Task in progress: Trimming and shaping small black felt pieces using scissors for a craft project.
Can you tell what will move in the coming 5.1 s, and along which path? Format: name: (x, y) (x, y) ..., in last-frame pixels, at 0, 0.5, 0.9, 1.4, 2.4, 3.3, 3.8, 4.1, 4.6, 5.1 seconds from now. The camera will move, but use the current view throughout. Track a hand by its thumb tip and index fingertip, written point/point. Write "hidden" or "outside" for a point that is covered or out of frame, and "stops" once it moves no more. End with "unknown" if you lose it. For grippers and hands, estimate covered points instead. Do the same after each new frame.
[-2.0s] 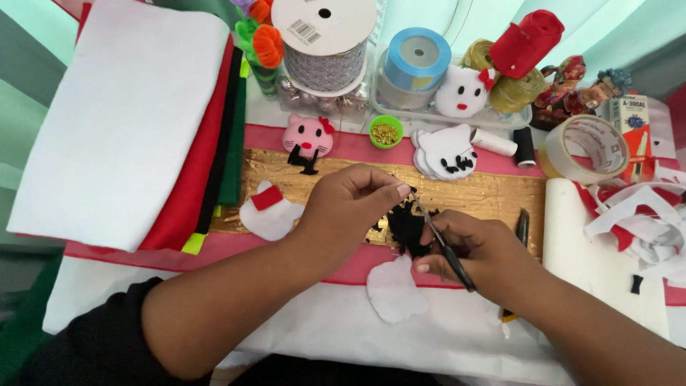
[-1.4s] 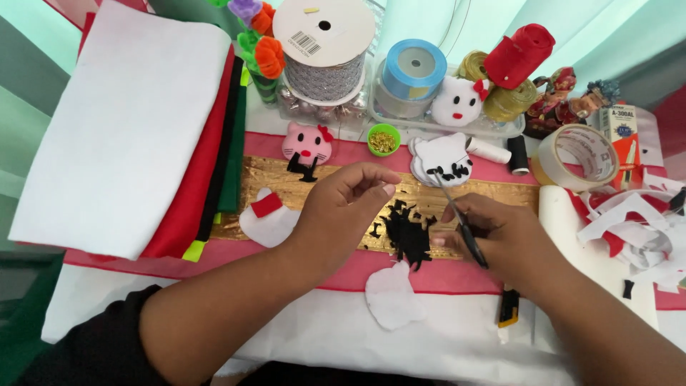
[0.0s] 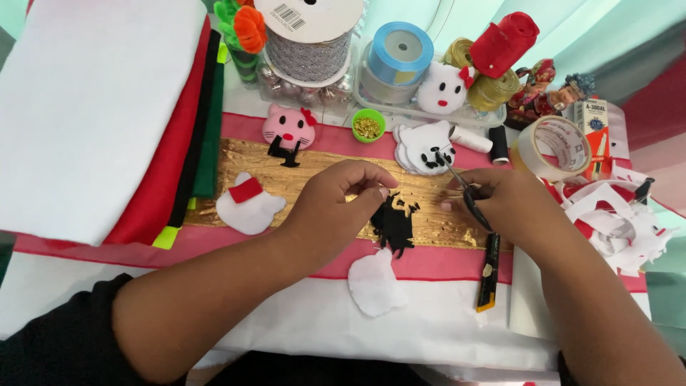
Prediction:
black-handled scissors: (468, 194) (474, 191) (471, 202) (460, 203) (435, 219) (440, 232) (439, 226) (436, 234) (459, 217) (460, 201)
larger jagged black felt piece: (393, 225) (393, 225) (393, 225) (393, 225) (402, 227) (406, 226) (404, 221) (407, 225) (415, 213) (405, 198)
left hand: (381, 189)/(393, 189) (384, 188)/(399, 180) (382, 199)/(390, 190) (376, 210)/(381, 207) (389, 214)/(387, 210) (404, 226)/(401, 218) (403, 228)/(405, 222) (405, 228)/(402, 216) (405, 225)/(402, 207) (399, 201)/(395, 195)
right hand: (444, 203)/(448, 187) (447, 203)/(457, 198) (446, 219)/(451, 202) (443, 220)/(450, 192) (411, 224)/(416, 203) (413, 236)/(421, 213) (420, 232)/(421, 213) (411, 235)/(414, 211) (429, 223)/(441, 205) (421, 207)/(436, 181)

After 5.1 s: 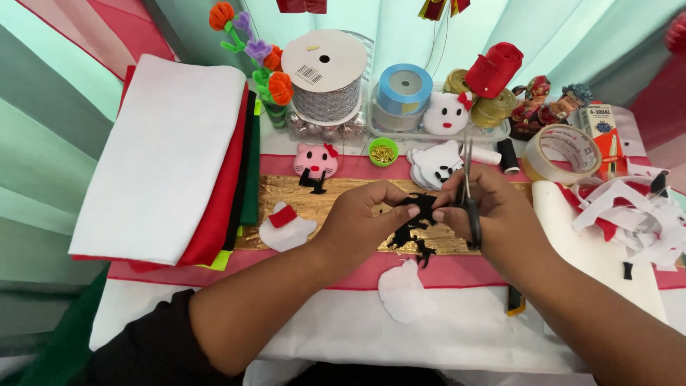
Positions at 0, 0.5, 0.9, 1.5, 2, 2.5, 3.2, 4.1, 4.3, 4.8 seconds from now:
black-handled scissors: (469, 205) (454, 215) (434, 230) (437, 228) (438, 226) (439, 228) (439, 227) (444, 236) stops
larger jagged black felt piece: (420, 208) (406, 196) (402, 195) (403, 193) (401, 191) (399, 189) (390, 181) (402, 194) stops
left hand: (414, 211)/(411, 206) (401, 204)/(394, 174) (400, 204)/(397, 173) (403, 203)/(399, 172) (402, 202)/(397, 171) (398, 197)/(393, 166) (385, 185)/(382, 156) (394, 199)/(389, 160) stops
right hand: (434, 213)/(446, 190) (421, 226)/(431, 205) (408, 247)/(414, 228) (410, 245)/(413, 229) (407, 242)/(412, 229) (405, 242)/(414, 228) (418, 243)/(423, 229) (418, 252)/(423, 236) stops

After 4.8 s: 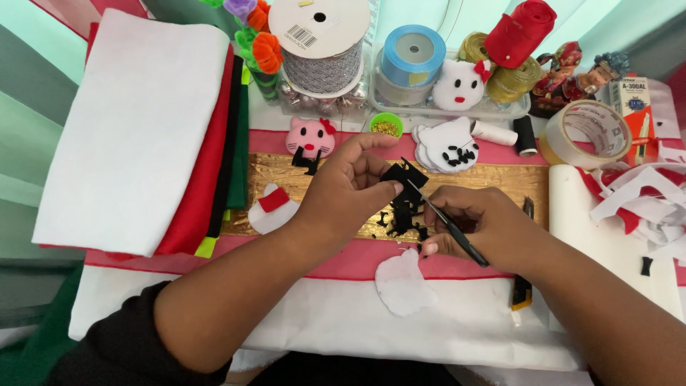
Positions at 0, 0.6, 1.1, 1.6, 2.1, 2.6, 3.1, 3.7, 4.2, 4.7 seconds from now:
black-handled scissors: (450, 226) (447, 223) (445, 231) (439, 245) (448, 222) (445, 224) (463, 203) (478, 198) (446, 230) (442, 235)
larger jagged black felt piece: (404, 180) (405, 179) (404, 189) (407, 208) (427, 172) (420, 171) (406, 183) stops
tiny black felt piece: hidden hidden hidden hidden hidden hidden (424, 213) (437, 215) (416, 189) (417, 187)
left hand: (392, 187)/(390, 142) (393, 185)/(392, 142) (390, 180)/(396, 143) (404, 195)/(410, 155) (398, 173)/(388, 150) (404, 187)/(403, 189) (421, 215)/(415, 217) (426, 235)/(426, 218) (407, 193)/(403, 201) (408, 193)/(408, 199)
right hand: (420, 246)/(428, 226) (420, 243)/(425, 223) (419, 250)/(425, 230) (414, 264)/(418, 242) (419, 242)/(422, 223) (419, 244)/(424, 227) (433, 226)/(442, 206) (442, 214)/(455, 196) (414, 243)/(428, 231) (412, 250)/(427, 240)

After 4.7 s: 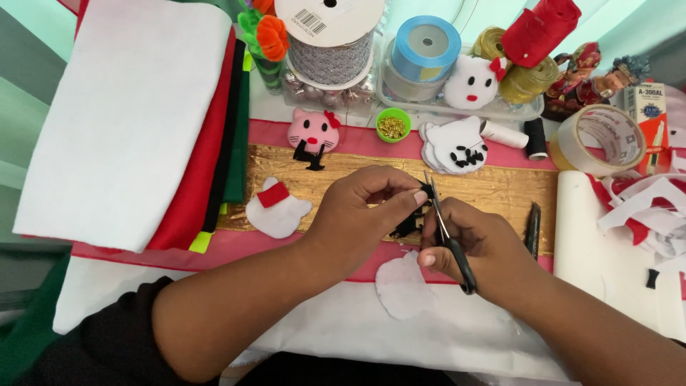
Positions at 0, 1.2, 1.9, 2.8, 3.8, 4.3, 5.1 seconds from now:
tiny black felt piece: (427, 191) (424, 194) (424, 190) (424, 194) (424, 192) (423, 193) (425, 205)
right hand: (417, 255)/(432, 244) (417, 253)/(423, 234) (419, 254)/(426, 235) (418, 253)/(424, 233) (420, 254)/(424, 236) (419, 252)/(425, 234) (424, 260)/(429, 238)

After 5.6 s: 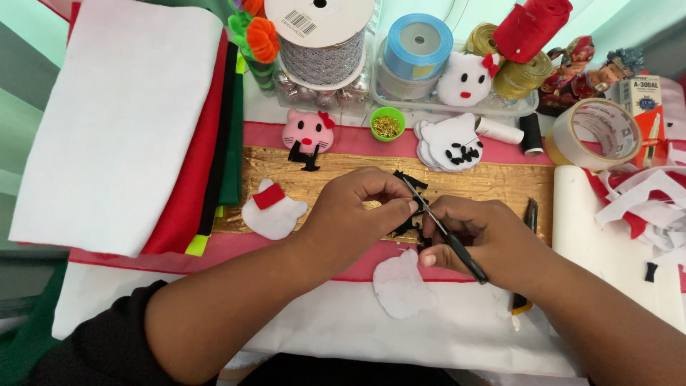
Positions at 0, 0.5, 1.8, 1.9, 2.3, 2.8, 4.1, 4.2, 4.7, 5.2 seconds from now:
tiny black felt piece: (418, 204) (421, 201) (412, 186) (412, 185) (415, 192) stops
left hand: (408, 207)/(412, 204) (417, 206)/(414, 202) (404, 189)/(406, 184) (404, 187)/(406, 184) (406, 192)/(407, 192) (408, 192)/(409, 192) (408, 190)/(410, 191) (409, 193)/(409, 194) stops

